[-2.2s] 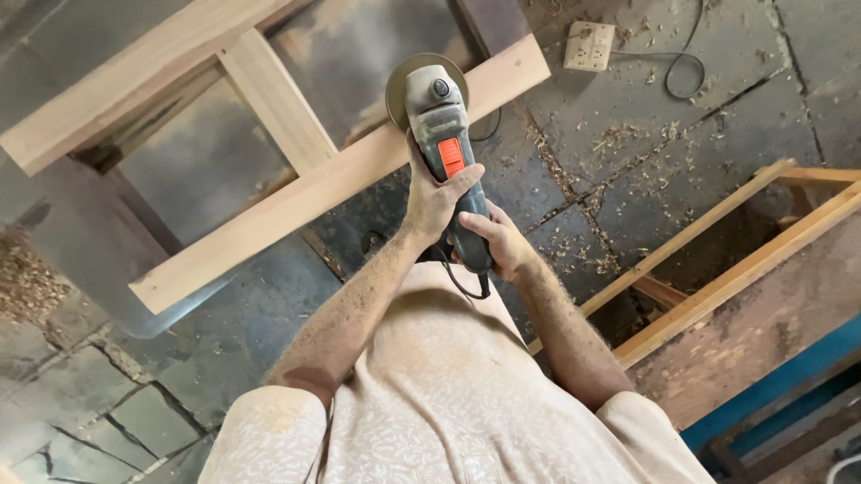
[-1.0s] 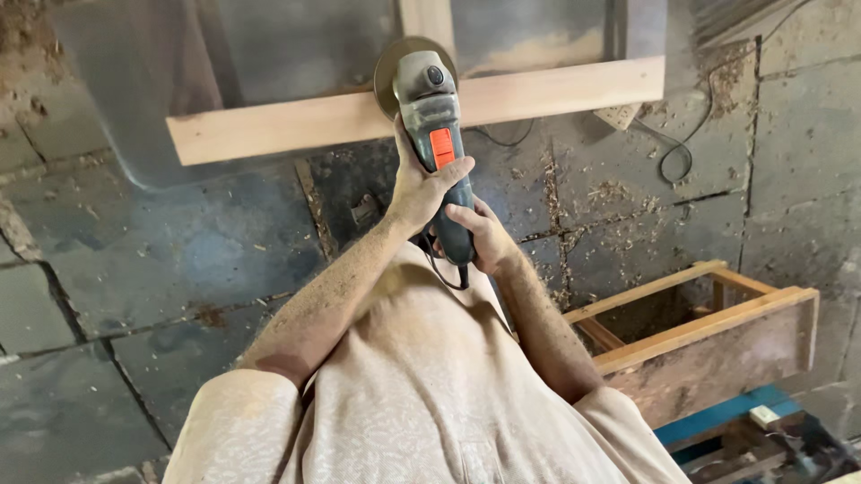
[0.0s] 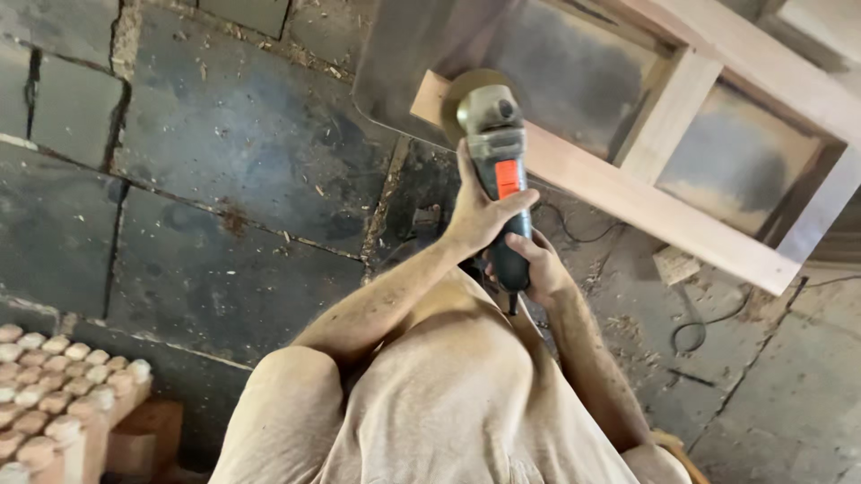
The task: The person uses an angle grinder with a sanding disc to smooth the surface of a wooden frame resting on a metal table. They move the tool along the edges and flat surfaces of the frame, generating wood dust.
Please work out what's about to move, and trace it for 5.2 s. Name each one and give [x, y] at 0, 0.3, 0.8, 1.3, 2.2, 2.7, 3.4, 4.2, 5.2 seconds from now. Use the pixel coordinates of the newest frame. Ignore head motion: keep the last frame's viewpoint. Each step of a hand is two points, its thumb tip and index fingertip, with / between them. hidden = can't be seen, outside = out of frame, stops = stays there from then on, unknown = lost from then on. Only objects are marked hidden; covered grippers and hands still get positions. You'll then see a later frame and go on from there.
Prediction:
angle grinder with orange switch: [500, 168] [438, 142] [487, 205] [476, 186] [555, 221] [436, 146] [453, 87] [568, 229] [511, 213]
left hand: [530, 195]/[464, 140] [468, 162]/[400, 121] [510, 226]/[429, 182] [490, 206]/[411, 169] [577, 251]/[498, 191] [462, 155]/[384, 131] [483, 107]/[395, 68] [607, 247]/[508, 196] [534, 244]/[453, 198]
right hand: [511, 237]/[496, 231] [465, 209]/[458, 203] [516, 273]/[512, 253] [506, 252]/[506, 235] [583, 295]/[574, 266] [480, 209]/[475, 185] [488, 163]/[476, 157] [614, 302]/[595, 272] [550, 282]/[540, 265]

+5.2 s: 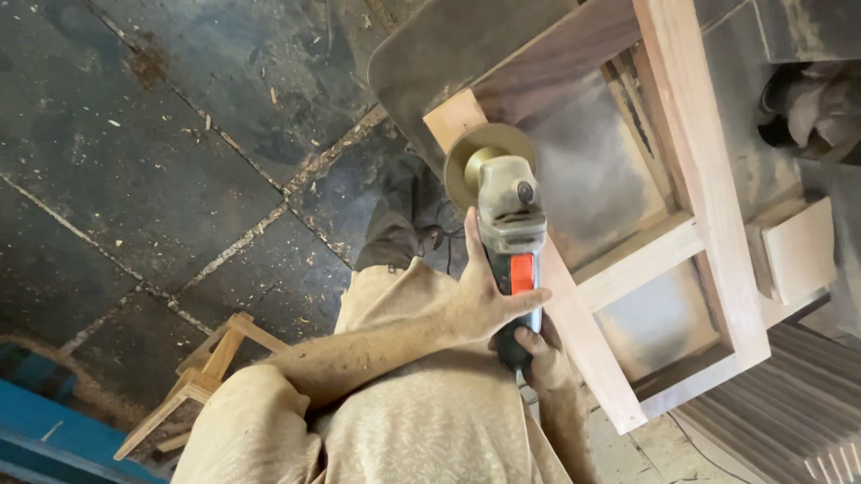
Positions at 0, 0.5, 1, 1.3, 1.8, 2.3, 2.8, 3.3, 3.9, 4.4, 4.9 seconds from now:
angle grinder with orange switch: [514, 253] [526, 244] [537, 204] [570, 271] [641, 364] [542, 207] [583, 18] [617, 7] [447, 56] [483, 145] [464, 117]
left hand: [541, 298]/[467, 215] [559, 287]/[481, 203] [567, 242]/[487, 160] [602, 319]/[538, 228] [653, 407]/[644, 325] [576, 250]/[535, 168] [634, 1]/outside unknown
right hand: [522, 331]/[507, 307] [530, 315]/[527, 287] [538, 277]/[527, 254] [560, 334]/[547, 310] [597, 399]/[572, 380] [521, 283]/[511, 253] [586, 73]/[553, 80] [616, 58]/[573, 72] [459, 149]/[452, 117] [492, 231]/[477, 218] [495, 208]/[491, 163]

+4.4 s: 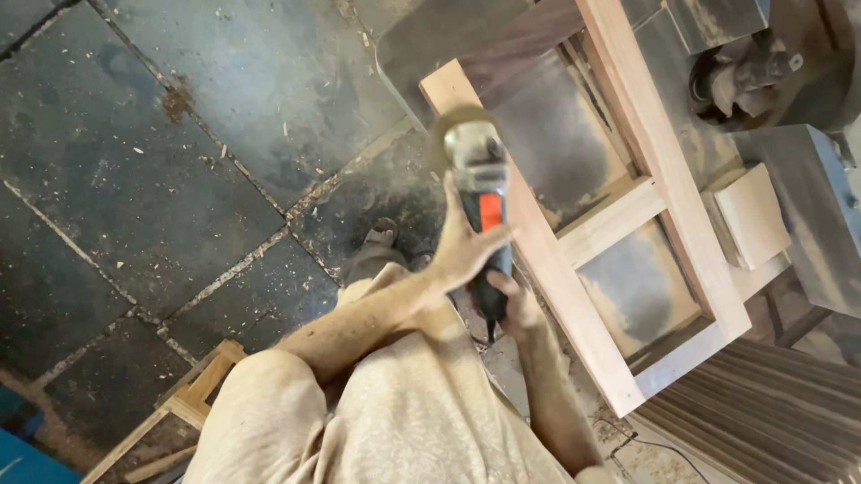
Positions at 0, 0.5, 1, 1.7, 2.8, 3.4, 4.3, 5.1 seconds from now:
angle grinder with orange switch: [484, 202] [472, 180] [597, 67] [564, 126] [490, 142] [614, 13] [542, 78] [440, 152]
left hand: [508, 230]/[440, 177] [510, 201]/[437, 153] [633, 87]/[553, 31] [598, 151]/[521, 85] [525, 165]/[449, 108] [645, 39]/outside [577, 101]/[494, 42] [475, 171]/[395, 118]
right hand: [491, 276]/[476, 263] [498, 256]/[492, 217] [595, 144]/[567, 147] [563, 197]/[535, 197] [505, 218]/[489, 202] [598, 100]/[562, 110] [544, 159]/[523, 156] [463, 231]/[444, 211]

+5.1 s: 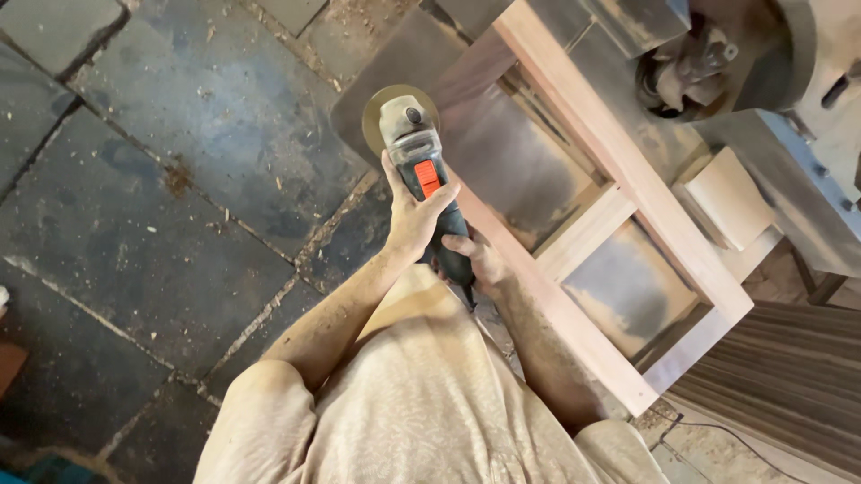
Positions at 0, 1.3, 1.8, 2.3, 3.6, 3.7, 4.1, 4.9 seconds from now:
angle grinder with orange switch: [422, 175] [452, 216] [529, 136] [541, 199] [543, 320] [543, 321] [537, 342] [590, 268]
left hand: [453, 186]/[383, 153] [487, 233]/[423, 185] [552, 123]/[537, 105] [560, 222]/[522, 154] [558, 352]/[538, 275] [559, 357]/[540, 280] [550, 375]/[537, 299] [606, 295]/[593, 229]
right hand: [448, 238]/[434, 225] [472, 285]/[463, 253] [529, 164]/[513, 165] [525, 255]/[512, 246] [516, 370]/[500, 355] [513, 373]/[498, 357] [507, 389]/[489, 372] [568, 312]/[549, 300]

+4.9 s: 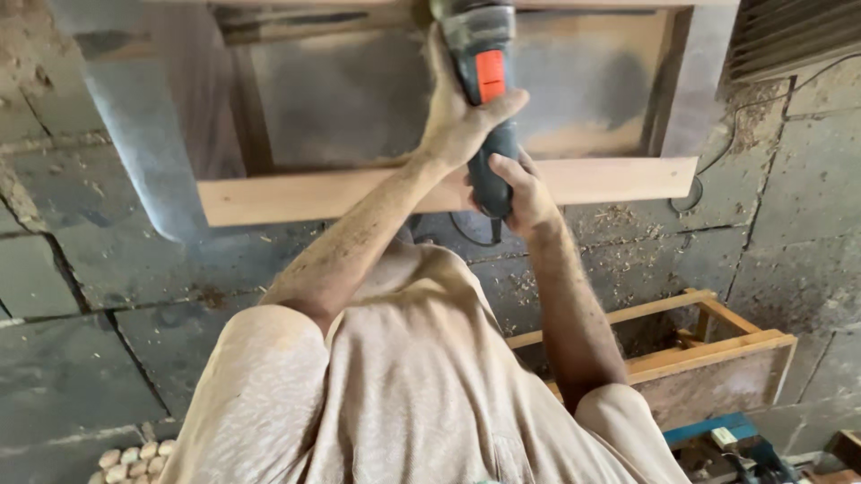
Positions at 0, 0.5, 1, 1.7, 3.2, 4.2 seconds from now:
angle grinder with orange switch: [484, 78] [505, 126] [488, 209] [519, 255] [559, 225] [608, 208]
left hand: [519, 100]/[449, 24] [533, 153]/[462, 75] [515, 241]/[444, 168] [538, 294]/[479, 215] [591, 257]/[510, 189] [637, 250]/[586, 169]
right hand: [499, 156]/[483, 150] [506, 208]/[488, 201] [492, 282]/[479, 267] [522, 316]/[505, 298] [568, 290]/[551, 272] [600, 264]/[567, 257]

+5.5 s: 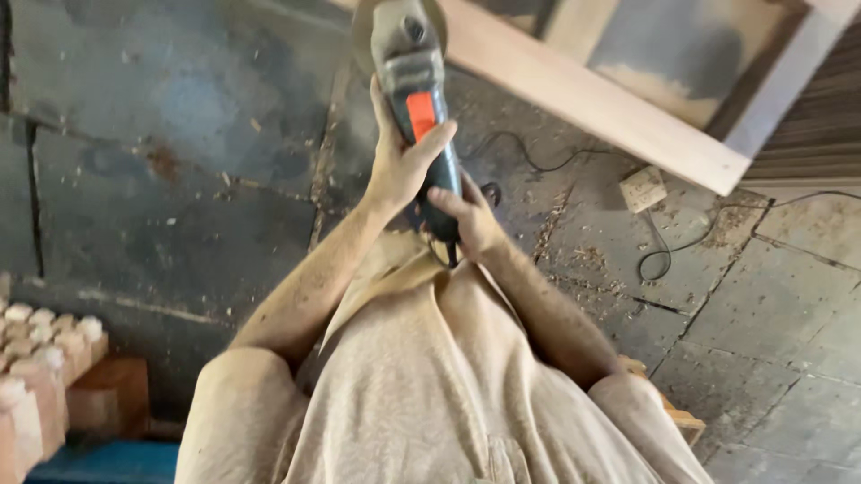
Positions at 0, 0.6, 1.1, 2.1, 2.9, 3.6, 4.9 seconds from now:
angle grinder with orange switch: [418, 108] [566, 187] [684, 229] [667, 163] [487, 84] [350, 58] [552, 149]
left hand: [445, 127]/[373, 77] [597, 212]/[554, 149] [712, 256]/[685, 188] [696, 192]/[645, 119] [515, 101]/[444, 55] [378, 69]/[306, 46] [583, 171]/[532, 115]
right hand: [432, 190]/[429, 165] [558, 257]/[548, 230] [649, 281]/[632, 264] [635, 223]/[607, 218] [494, 163]/[482, 164] [384, 137]/[384, 122] [559, 212]/[540, 209]

